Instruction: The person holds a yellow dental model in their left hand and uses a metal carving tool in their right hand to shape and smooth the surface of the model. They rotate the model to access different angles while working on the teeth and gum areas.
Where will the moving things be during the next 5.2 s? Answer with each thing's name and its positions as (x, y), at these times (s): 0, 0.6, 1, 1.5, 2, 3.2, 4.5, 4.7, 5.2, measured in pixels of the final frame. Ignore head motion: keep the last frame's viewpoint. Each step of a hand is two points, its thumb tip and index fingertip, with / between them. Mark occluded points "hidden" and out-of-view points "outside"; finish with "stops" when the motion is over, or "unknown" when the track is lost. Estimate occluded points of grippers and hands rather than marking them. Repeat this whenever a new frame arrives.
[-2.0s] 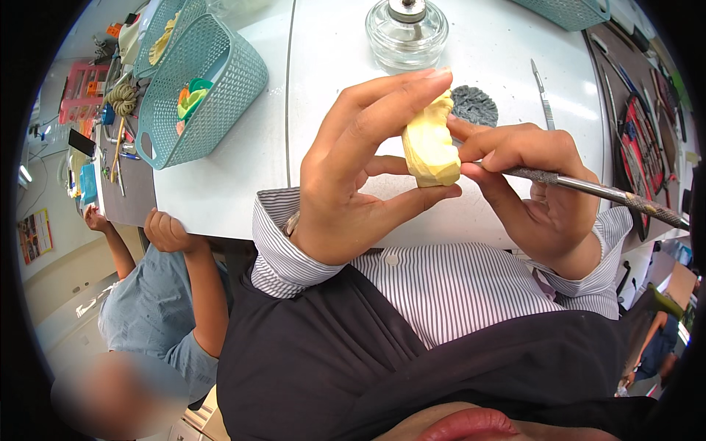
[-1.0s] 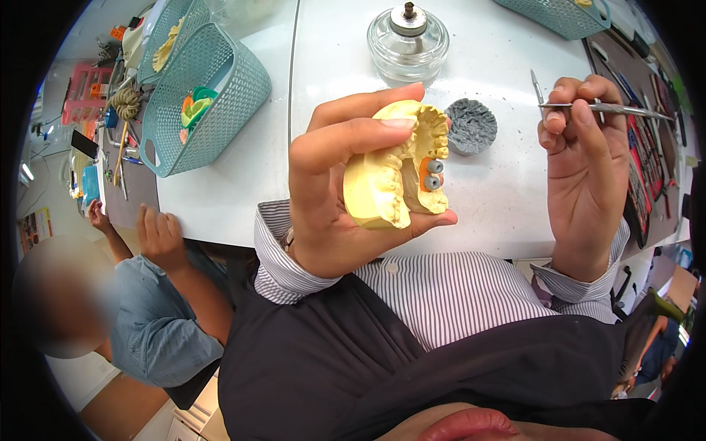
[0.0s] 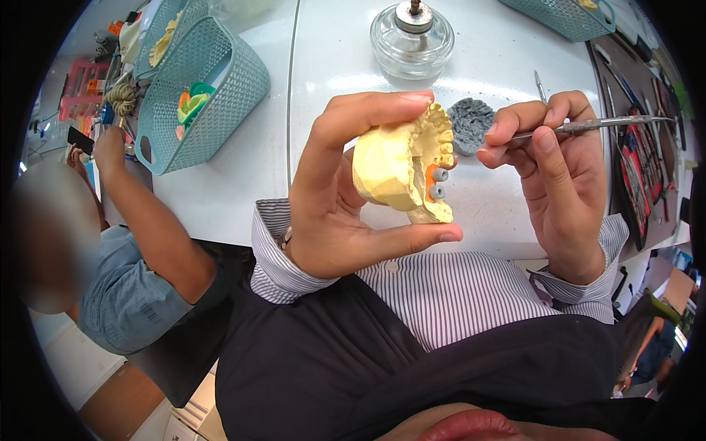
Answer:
yellow dental model: (404, 165) (399, 154) (413, 155) (426, 164) (448, 175) (437, 178) (411, 211) stops
metal carving tool: (585, 126) (536, 165) (544, 171) (555, 192) (575, 204) (565, 212) (551, 253) stops
left hand: (439, 244)/(403, 89) (411, 223)/(387, 77) (423, 215)/(413, 87) (435, 225)/(431, 99) (453, 238)/(455, 111) (449, 224)/(450, 119) (438, 195)/(423, 165) stops
right hand: (552, 131)/(548, 118) (446, 170)/(461, 147) (456, 169)/(454, 147) (469, 181)/(471, 164) (490, 189)/(498, 176) (480, 192)/(487, 175) (458, 203)/(473, 193) (461, 197)/(472, 188) (459, 197)/(472, 194)

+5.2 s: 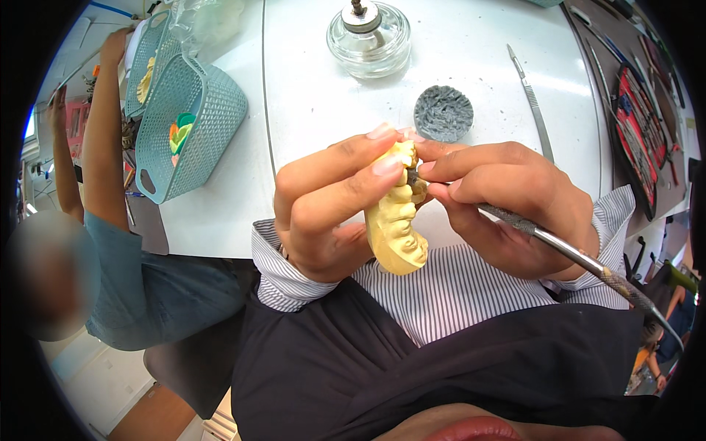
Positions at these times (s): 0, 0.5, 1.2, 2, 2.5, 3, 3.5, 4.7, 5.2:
yellow dental model: (397, 212) (390, 215) (391, 216) (400, 146) (410, 167) (422, 164) (410, 163) stops
metal carving tool: (552, 239) (544, 258) (550, 258) (609, 113) (615, 181) (571, 297) (552, 310) (561, 299) (563, 294)
left hand: (429, 192)/(394, 164) (425, 191)/(384, 175) (424, 191)/(384, 175) (324, 192)/(398, 88) (297, 143)/(454, 130) (377, 226)/(435, 110) (417, 271)/(409, 93) (433, 279)/(408, 96) (432, 274)/(408, 97)
right hand: (446, 192)/(455, 189) (442, 199)/(447, 200) (441, 198)/(443, 185) (582, 110)/(568, 105) (551, 195)/(573, 167) (493, 233)/(520, 242) (479, 229)/(501, 237) (478, 230)/(505, 237) (476, 227)/(505, 228)

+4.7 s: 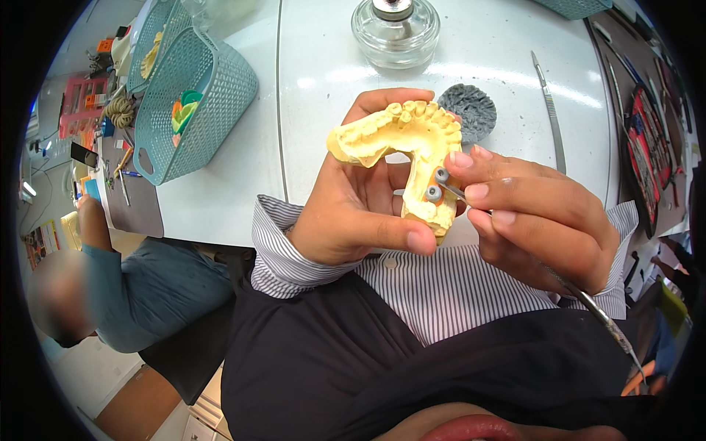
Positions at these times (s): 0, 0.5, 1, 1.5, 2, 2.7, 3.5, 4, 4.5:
yellow dental model: (414, 149) (415, 147) (417, 148) (406, 127) (384, 125) (410, 187) (419, 195) stops
metal carving tool: (557, 278) (559, 273) (563, 266) (663, 168) (622, 116) (570, 194) (559, 252) (554, 257) (557, 237)
left hand: (438, 251)/(415, 87) (435, 248)/(416, 88) (431, 245)/(417, 91) (369, 186)/(406, 64) (426, 230)/(377, 57) (351, 274)/(441, 123) (359, 274)/(462, 144) (361, 268)/(456, 145) (369, 254)/(450, 142)
right hand: (477, 212)/(504, 215) (476, 209)/(505, 207) (479, 207)/(509, 205) (649, 149)/(647, 134) (601, 102)/(599, 94) (502, 204)/(521, 182) (477, 241)/(495, 236) (474, 238)/(490, 229) (476, 235)/(495, 223)

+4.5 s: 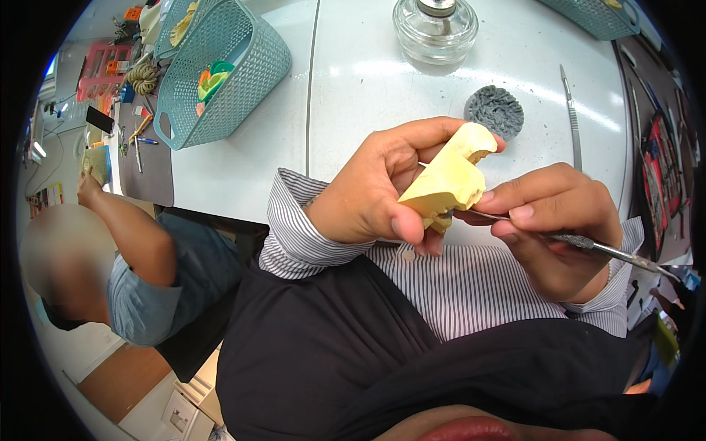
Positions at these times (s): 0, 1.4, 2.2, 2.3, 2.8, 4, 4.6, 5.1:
yellow dental model: (447, 179) (432, 153) (426, 190) (428, 184) (415, 207) (429, 197) (435, 198) (443, 196)
metal carving tool: (576, 240) (651, 177) (552, 278) (565, 255) (543, 274) (549, 276) (553, 276) (566, 233)
left hand: (403, 226)/(476, 139) (392, 166)/(472, 90) (458, 227)/(382, 131) (462, 217)/(404, 151) (474, 227)/(394, 218) (466, 231)/(467, 183) (465, 233)/(483, 199) (466, 230)/(457, 166)
right hand: (497, 230)/(518, 218) (620, 146)/(622, 131) (492, 238)/(511, 234) (492, 223)/(516, 216) (475, 244)/(495, 241) (467, 230)/(479, 227) (468, 227)/(478, 226) (486, 209)/(498, 201)

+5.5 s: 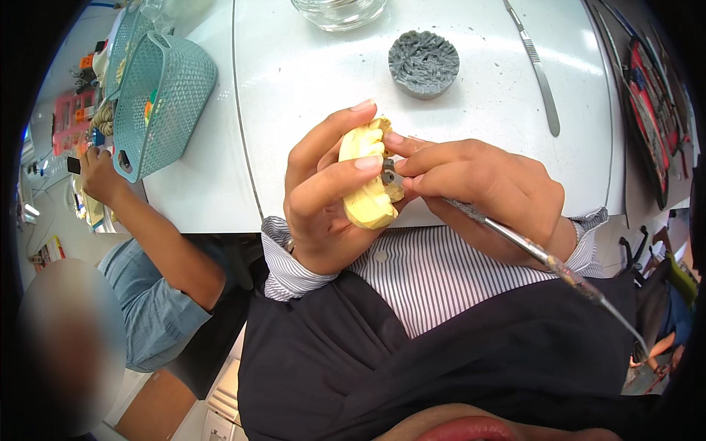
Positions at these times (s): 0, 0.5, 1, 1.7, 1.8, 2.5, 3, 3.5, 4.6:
yellow dental model: (370, 176) (367, 182) (375, 182) (373, 179) (366, 168) (344, 167) (341, 165) (342, 159) (344, 157)
metal carving tool: (524, 244) (518, 256) (525, 253) (528, 241) (562, 212) (509, 249) (508, 243) stops
left hand: (420, 194)/(366, 160) (420, 197)/(362, 174) (425, 194)/(370, 176) (427, 195)/(380, 170) (433, 206)/(365, 147) (422, 232)/(312, 132) (419, 245)/(306, 129) (408, 266)/(306, 124) (410, 263)/(304, 119)
right hand: (430, 187)/(421, 182) (426, 197)/(426, 183) (429, 202)/(432, 185) (433, 190)/(435, 184) (456, 170)/(469, 162) (423, 218)/(422, 204) (420, 213)/(422, 200) (415, 217)/(423, 205) (427, 208)/(423, 202)

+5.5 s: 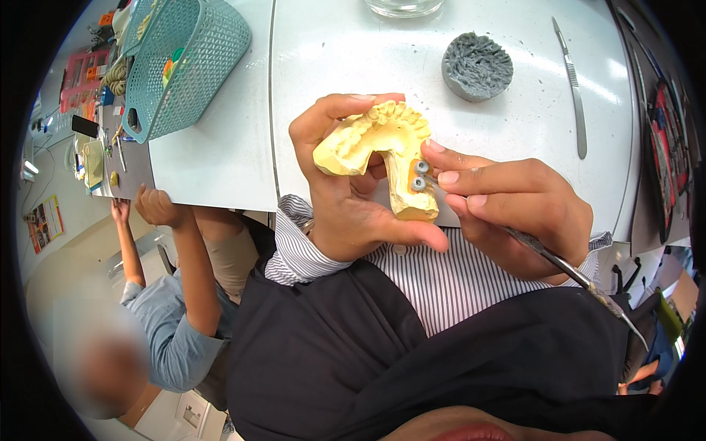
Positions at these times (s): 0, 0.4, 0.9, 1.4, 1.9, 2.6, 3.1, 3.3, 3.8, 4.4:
left hand: (443, 259)/(354, 98) (440, 263)/(355, 96) (414, 272)/(362, 89) (415, 275)/(362, 90) (408, 275)/(363, 88) unknown

